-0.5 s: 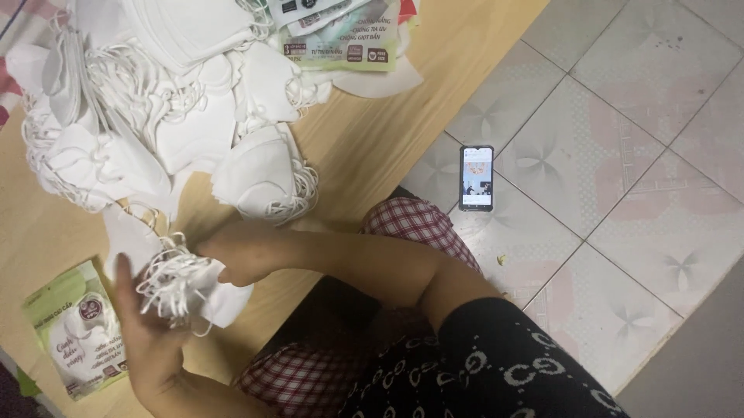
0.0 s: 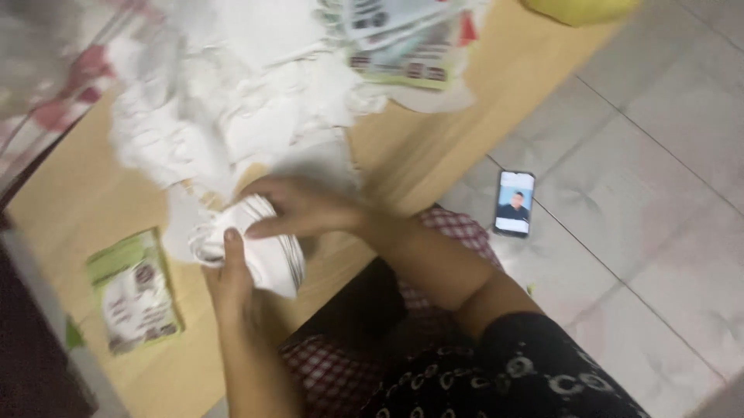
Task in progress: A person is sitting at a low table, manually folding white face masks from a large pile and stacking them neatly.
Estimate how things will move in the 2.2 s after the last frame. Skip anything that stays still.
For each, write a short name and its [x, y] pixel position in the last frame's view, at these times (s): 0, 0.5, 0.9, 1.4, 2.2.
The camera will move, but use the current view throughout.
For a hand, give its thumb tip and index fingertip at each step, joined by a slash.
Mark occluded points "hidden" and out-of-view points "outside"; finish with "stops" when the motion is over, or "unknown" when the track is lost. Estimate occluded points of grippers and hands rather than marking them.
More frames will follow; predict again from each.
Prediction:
left hand: [241, 210]/[222, 236] [204, 232]/[248, 226] [213, 247]/[245, 229] [218, 242]/[249, 224] [215, 241]/[244, 225]
right hand: [253, 237]/[243, 200] [262, 229]/[259, 195] [273, 227]/[260, 205] [261, 235]/[250, 195] [267, 237]/[261, 217]

